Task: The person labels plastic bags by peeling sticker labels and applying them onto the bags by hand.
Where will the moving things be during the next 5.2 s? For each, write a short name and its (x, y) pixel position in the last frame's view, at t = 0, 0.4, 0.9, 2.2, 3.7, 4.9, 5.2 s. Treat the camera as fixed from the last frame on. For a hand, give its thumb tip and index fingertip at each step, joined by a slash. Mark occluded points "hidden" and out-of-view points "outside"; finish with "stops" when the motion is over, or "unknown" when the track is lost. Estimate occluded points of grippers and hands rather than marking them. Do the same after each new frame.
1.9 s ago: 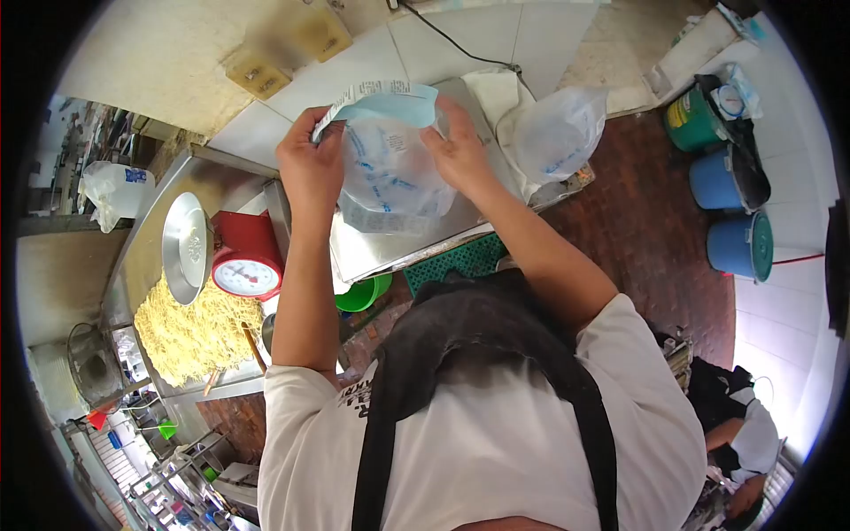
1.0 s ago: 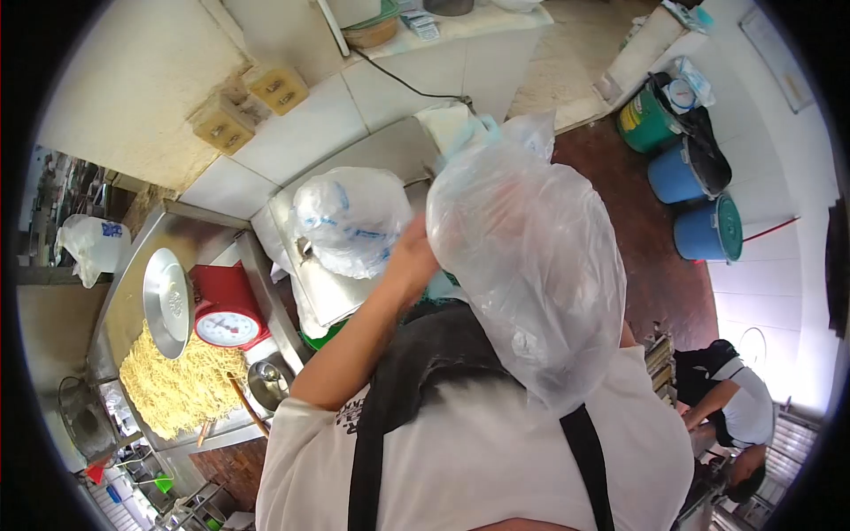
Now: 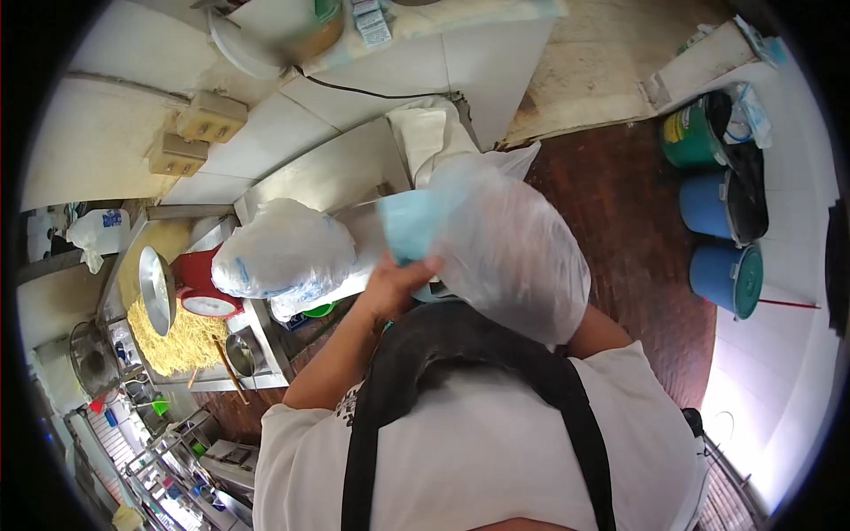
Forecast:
light blue label backing strip: (414, 222) (399, 158) (430, 163) (408, 178) (266, 357) (261, 339) (260, 339)
clear plastic bag: (507, 252) (462, 206) (460, 215) (457, 203) stops
left hand: (434, 256)/(426, 241) (425, 193)/(432, 192) (437, 194)/(443, 196) (397, 206)/(412, 205) (246, 348)/(266, 340) (259, 345)/(280, 336) (257, 341)/(275, 330)
right hand: (498, 220)/(490, 208) (495, 181)/(491, 172) (489, 180)/(489, 181) (499, 224)/(500, 190) (268, 394)/(252, 375) (270, 388)/(263, 383) (272, 385)/(266, 382)

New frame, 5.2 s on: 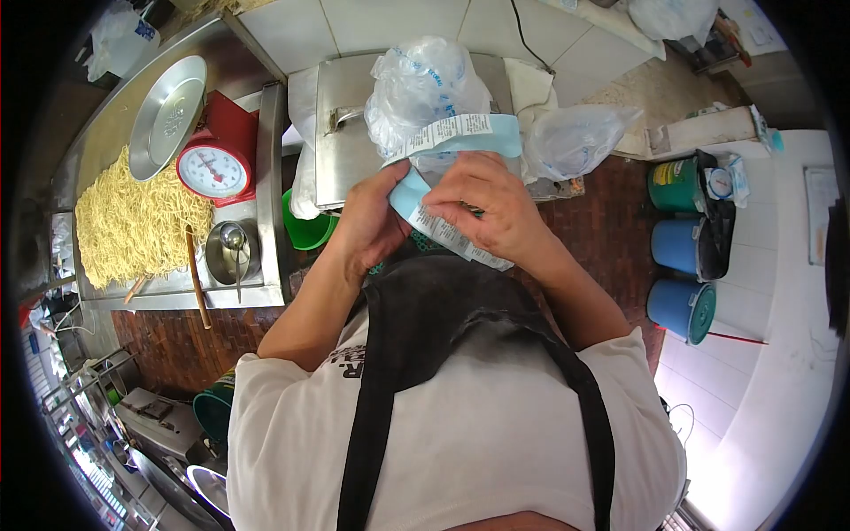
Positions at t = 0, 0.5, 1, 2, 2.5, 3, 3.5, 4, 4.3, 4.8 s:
light blue label backing strip: (441, 149) (241, 154) (488, 51) (465, 39) (451, 42) (404, 35) (503, 93) (612, 123) (658, 100) (553, 57)
clear plastic bag: (425, 88) (425, 88) (425, 88) (425, 88) (425, 88) (432, 99) (456, 44) (642, 212) (685, 175) (620, 164)
small white sticker label: hidden (498, 142) (490, 122) (446, 95) hidden hidden hidden hidden hidden hidden
left hand: (403, 161)/(430, 159) (187, 122)/(208, 102) (451, 60)/(446, 39) (434, 39)/(422, 32) (419, 42)/(416, 28) (342, 29)/(365, 10) (497, 31)/(478, 22) (589, 148)/(577, 156) (655, 133)/(647, 135) (558, 92)/(573, 104)
right hand: (436, 216)/(436, 205) (520, 138)/(512, 126) (514, 123)/(505, 119) (462, 90)/(493, 79) (490, 89)/(504, 82) (491, 104)/(494, 97) (530, 67)/(505, 71) (643, 175)/(639, 167) (656, 151)/(653, 146) (654, 141)/(654, 144)

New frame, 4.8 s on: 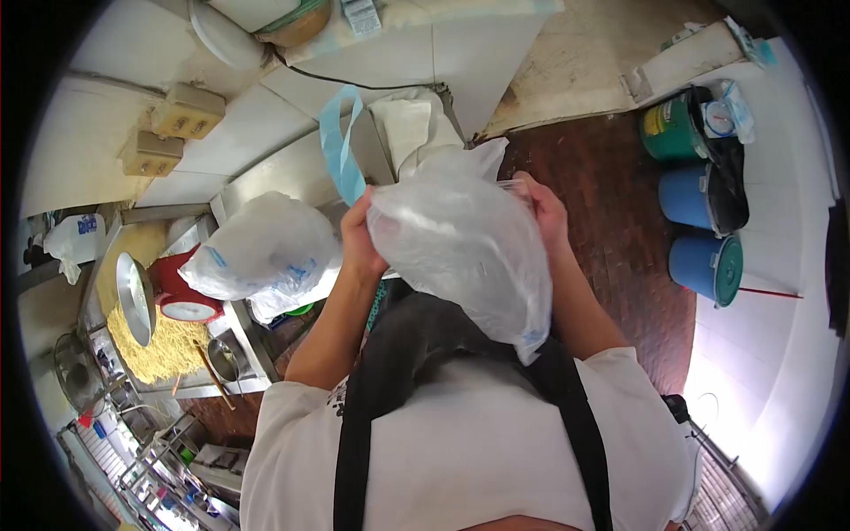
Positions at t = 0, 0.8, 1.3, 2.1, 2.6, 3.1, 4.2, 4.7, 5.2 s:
light blue label backing strip: (341, 146) (418, 99) (425, 130) (416, 160) (427, 159) (411, 184) (245, 350) (244, 373) (184, 335)
clear plastic bag: (465, 252) (474, 204) (452, 209) (457, 201) (457, 186) stops
left hand: (361, 191)/(396, 186) (423, 168)/(425, 157) (421, 187)/(421, 178) (420, 206)/(421, 200) (454, 207)/(428, 181) (442, 224)/(419, 199) (238, 353)/(265, 328) (248, 370)/(265, 363) (193, 341)/(186, 322)
right hand: (526, 187)/(526, 192) (496, 167)/(499, 166) (464, 194)/(469, 186) (464, 204)/(463, 174) (451, 218)/(479, 159) (455, 228)/(470, 172) (292, 393)/(287, 369) (273, 397)/(263, 391) (267, 369)/(261, 359)

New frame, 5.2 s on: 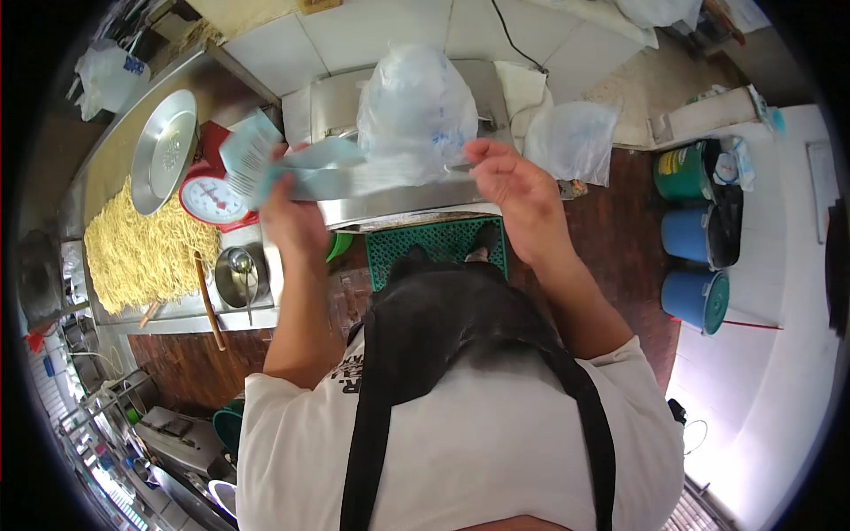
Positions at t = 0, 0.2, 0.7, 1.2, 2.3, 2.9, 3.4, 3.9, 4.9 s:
light blue label backing strip: (272, 162) (255, 81) (427, 61) (443, 77) (333, 175) (373, 194) (337, 176) (476, 171) (497, 119)
clear plastic bag: (417, 112) (417, 112) (417, 112) (417, 112) (419, 114) (425, 110) (421, 132) (560, 223) (525, 161)
small white sticker label: (456, 166) (464, 131) (436, 110) hidden (440, 109) (448, 99) (446, 185) (500, 169) (536, 160)
left hand: (288, 170)/(284, 147) (271, 94)/(277, 81) (408, 69)/(400, 54) (400, 68)/(392, 56) (308, 147)/(325, 146) (361, 173)/(370, 171) (328, 128)/(356, 116) (518, 142)/(527, 143) (528, 125)/(527, 124)
right hand: (480, 185)/(474, 171) (496, 133)/(481, 124) (464, 101)/(480, 82) (436, 104)/(451, 80) (464, 96)/(473, 88) (478, 120)/(484, 125) (493, 281)/(489, 272) (668, 225)/(633, 197) (566, 142)/(561, 147)

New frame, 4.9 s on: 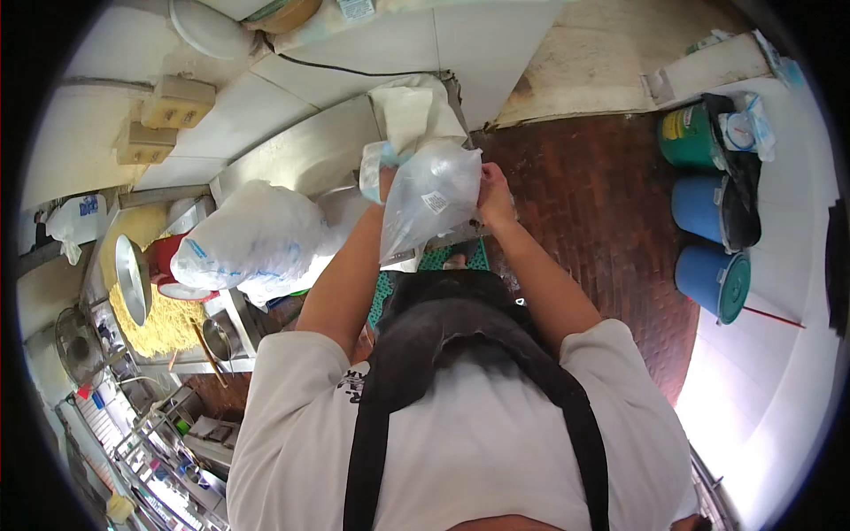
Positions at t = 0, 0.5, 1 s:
light blue label backing strip: (376, 170) (374, 211) (359, 211)
left hand: (414, 165)/(420, 159) (403, 202)/(396, 178) (362, 193)/(378, 184)
right hand: (473, 169)/(472, 173) (478, 211)/(475, 175) (488, 202)/(485, 171)

